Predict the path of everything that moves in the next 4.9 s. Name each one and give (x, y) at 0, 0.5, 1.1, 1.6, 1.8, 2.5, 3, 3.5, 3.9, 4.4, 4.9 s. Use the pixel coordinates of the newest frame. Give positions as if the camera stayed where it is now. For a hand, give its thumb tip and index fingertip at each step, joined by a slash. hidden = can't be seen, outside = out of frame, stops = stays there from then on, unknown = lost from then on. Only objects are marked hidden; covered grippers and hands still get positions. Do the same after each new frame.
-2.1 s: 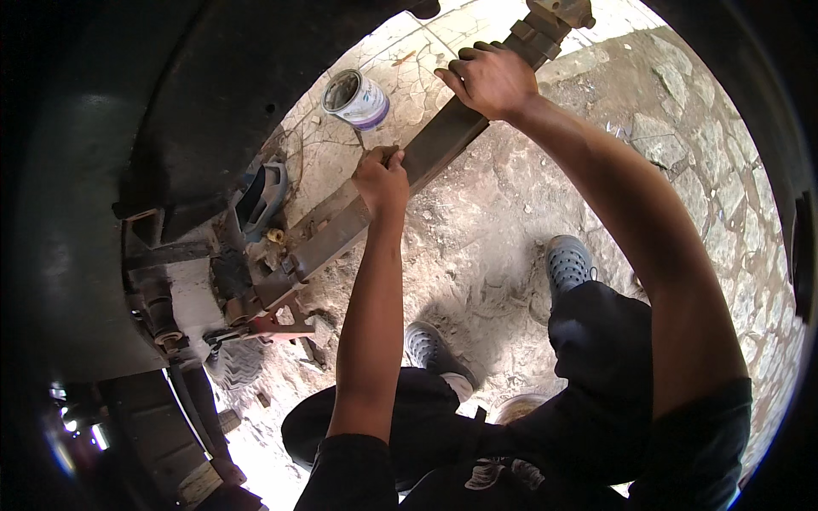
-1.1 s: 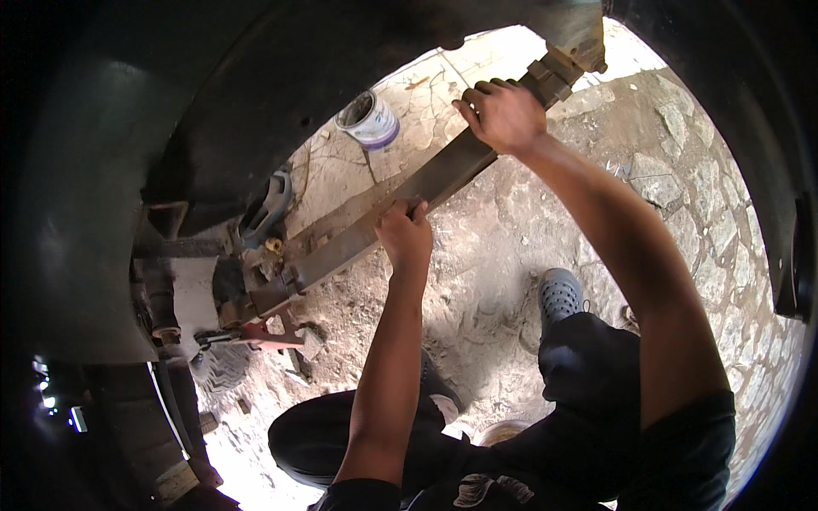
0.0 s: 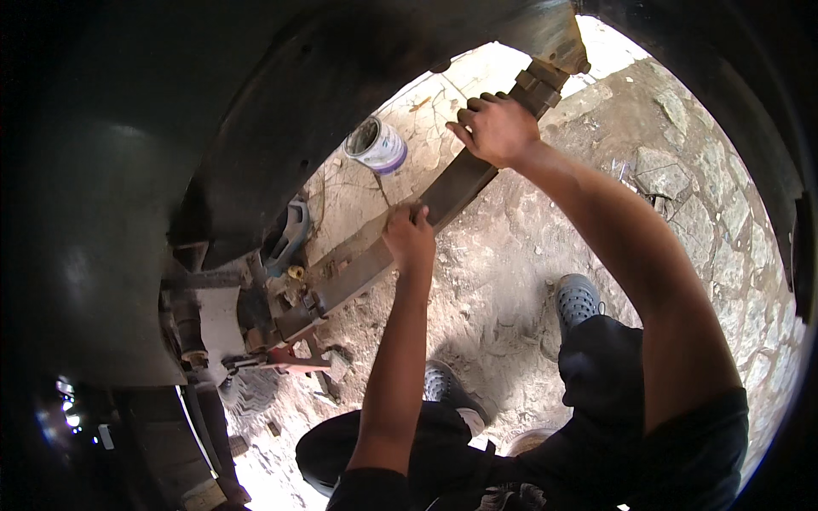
small folded piece of brown sandpaper: (415, 210) (412, 204) (420, 225) (423, 206) (428, 209) (452, 253) (473, 271) (488, 277) (523, 290) (548, 303) (527, 300)
left hand: (424, 207)/(419, 207) (425, 204)/(421, 204) (428, 214)/(423, 213) (430, 203)/(426, 204) (436, 207)/(431, 211) (468, 244)/(463, 241) (489, 266)/(484, 257) (492, 275)/(490, 266) (526, 298)/(522, 290) (560, 306)/(559, 299) (525, 303)/(528, 308)
right hand: (456, 124)/(472, 122) (456, 124)/(475, 125) (459, 122)/(476, 123) (458, 122)/(475, 122) (462, 121)/(478, 122) (466, 124)/(477, 125) (480, 159)/(467, 152) (500, 278)/(501, 271) (545, 296)/(544, 282) (570, 308)/(567, 289) (533, 307)/(536, 302)

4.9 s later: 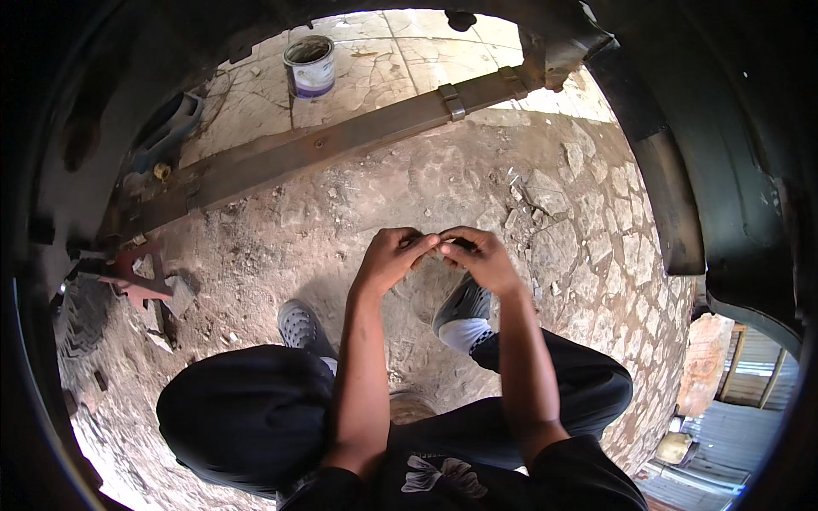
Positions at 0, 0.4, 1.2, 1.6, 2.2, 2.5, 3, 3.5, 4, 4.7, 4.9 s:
small folded piece of brown sandpaper: (435, 241) (436, 256) (419, 220) (454, 212) (420, 199) (394, 125) (384, 120) hidden hidden hidden hidden
left hand: (436, 241)/(431, 251) (434, 235)/(432, 257) (426, 222)/(427, 233) (371, 184)/(359, 176) (317, 119)/(309, 134) (319, 115)/(311, 138) (321, 114)/(315, 137) (320, 119)/(312, 136) (324, 120)/(315, 131) (330, 125)/(318, 135) (327, 129)/(315, 135)
right hand: (442, 248)/(440, 247) (446, 269)/(441, 263) (426, 234)/(423, 215) (463, 206)/(457, 206) (417, 198)/(420, 189) (391, 128)/(388, 120) (385, 118)/(377, 123) (379, 112)/(376, 115) (381, 109)/(383, 113) (388, 117)/(393, 119) (394, 127)/(399, 130)

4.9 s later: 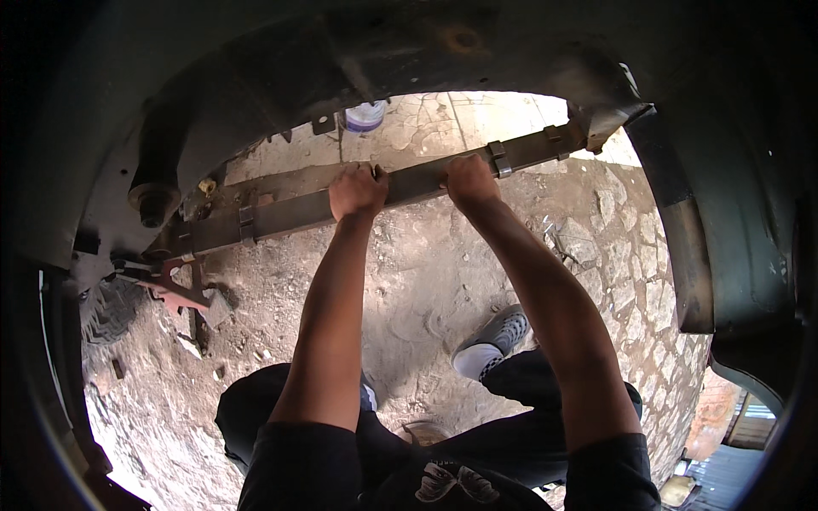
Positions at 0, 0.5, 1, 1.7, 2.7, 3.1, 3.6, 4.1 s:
left hand: (381, 170)/(367, 173) (372, 169)/(363, 178) (367, 168)/(358, 175) (369, 162)/(362, 167) (371, 159)/(362, 170) (367, 157)/(358, 168) (376, 164)/(368, 168) (380, 169)/(371, 170)
right hand: (444, 175)/(449, 178) (417, 179)/(416, 181) (408, 180)/(408, 182) (404, 178)/(403, 181) (406, 170)/(405, 174) (408, 189)/(405, 190) (418, 187)/(411, 188) (415, 183)/(409, 183)

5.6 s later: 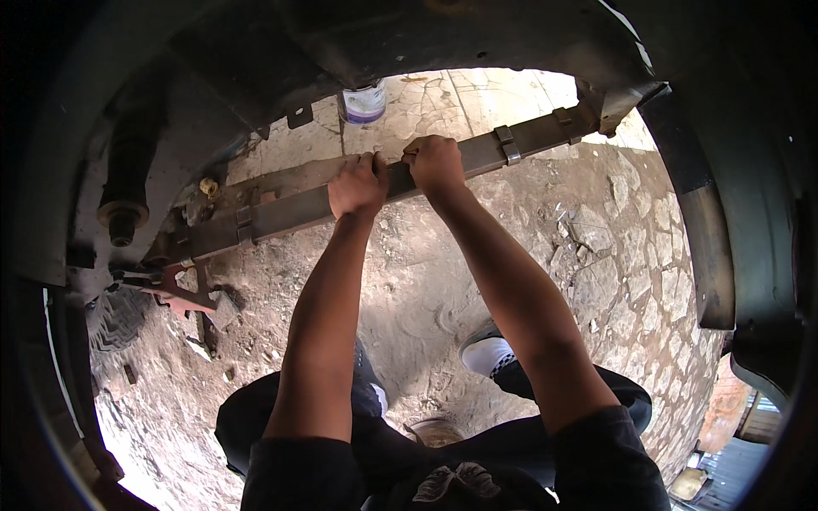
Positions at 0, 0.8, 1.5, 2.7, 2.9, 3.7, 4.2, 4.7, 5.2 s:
small folded piece of brown sandpaper: (409, 156) (439, 155) (444, 178) (454, 149) (458, 169) (447, 243) (450, 248) (450, 254) (405, 293)
left hand: (379, 157)/(369, 163) (375, 154)/(367, 162) (373, 156)/(364, 165) (376, 153)/(367, 164) (372, 153)/(362, 165) (371, 151)/(360, 164) (362, 152)/(352, 163) (427, 244)/(419, 231) (383, 309)/(380, 292)
right hand: (411, 158)/(415, 156) (434, 153)/(432, 149) (439, 169)/(438, 167) (450, 151)/(451, 149) (455, 161)/(455, 161) (447, 242)/(448, 241) (459, 248)/(453, 240) (458, 257)/(454, 253) (421, 298)/(417, 289)

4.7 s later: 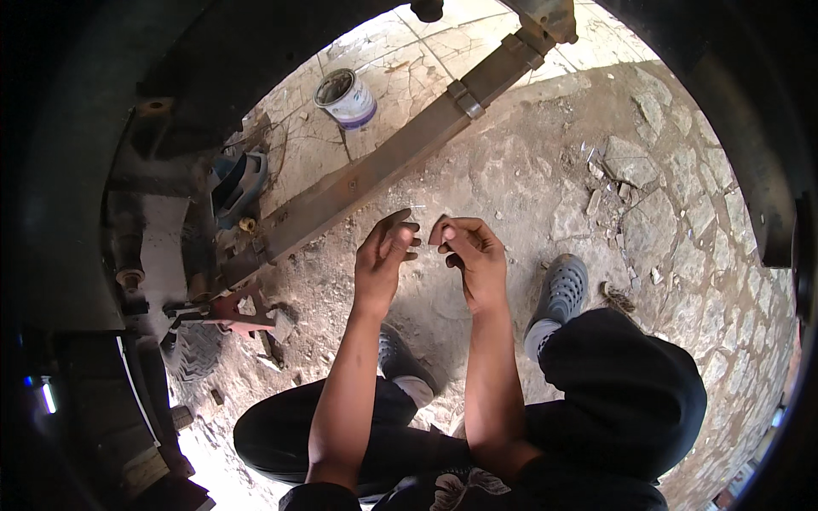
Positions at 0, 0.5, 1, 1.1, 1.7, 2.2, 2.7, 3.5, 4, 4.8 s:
small folded piece of brown sandpaper: (437, 231) (391, 281) (393, 270) (387, 270) (380, 272) (374, 265) (348, 266) (396, 280) stops
left hand: (405, 228)/(406, 215) (370, 301)/(369, 284) (381, 283)/(377, 269) (373, 280)/(370, 266) (381, 279)/(369, 262) (374, 273)/(366, 260) (342, 270)/(346, 256) (381, 275)/(384, 267) (388, 284)/(397, 277) (399, 290)/(405, 284)
right hand: (444, 232)/(444, 229) (404, 284)/(402, 274) (408, 265)/(403, 256) (404, 267)/(399, 257) (404, 276)/(403, 263) (397, 274)/(395, 259) (374, 277)/(369, 263) (412, 283)/(409, 271) (410, 288)/(409, 280) (413, 303)/(395, 248)

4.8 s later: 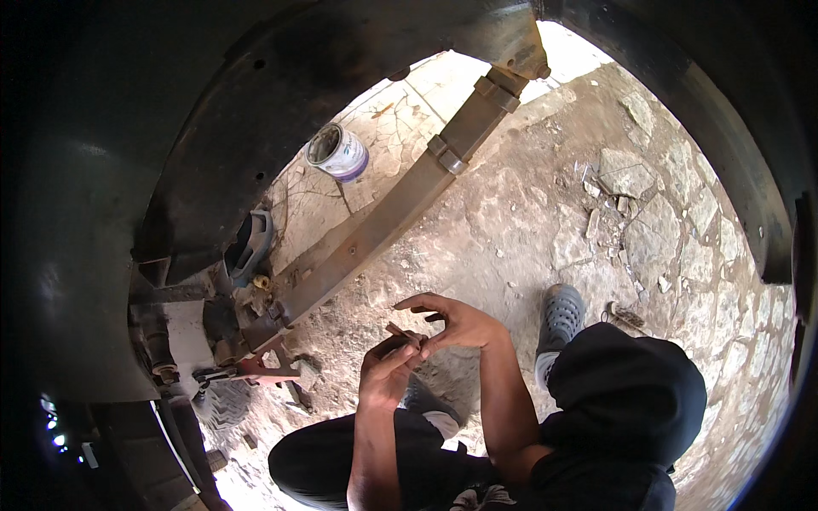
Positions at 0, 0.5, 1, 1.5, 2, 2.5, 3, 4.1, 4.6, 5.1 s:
small folded piece of brown sandpaper: (404, 335) (386, 295) (402, 182) (410, 185) (418, 175) (408, 174) (411, 173) (404, 167) (406, 166) (411, 174)
left hand: (407, 348)/(412, 341) (405, 298)/(393, 281) (417, 178)/(410, 167) (421, 186)/(423, 176) (423, 174)/(423, 165) (424, 171)/(418, 169) (425, 178)/(416, 176) (420, 166)/(412, 166) (422, 168)/(415, 164) (421, 175)/(416, 173)
right hand: (421, 358)/(400, 307) (485, 213)/(493, 207) (435, 124)/(432, 121) (438, 127)/(435, 123) (435, 127)/(437, 127) stops

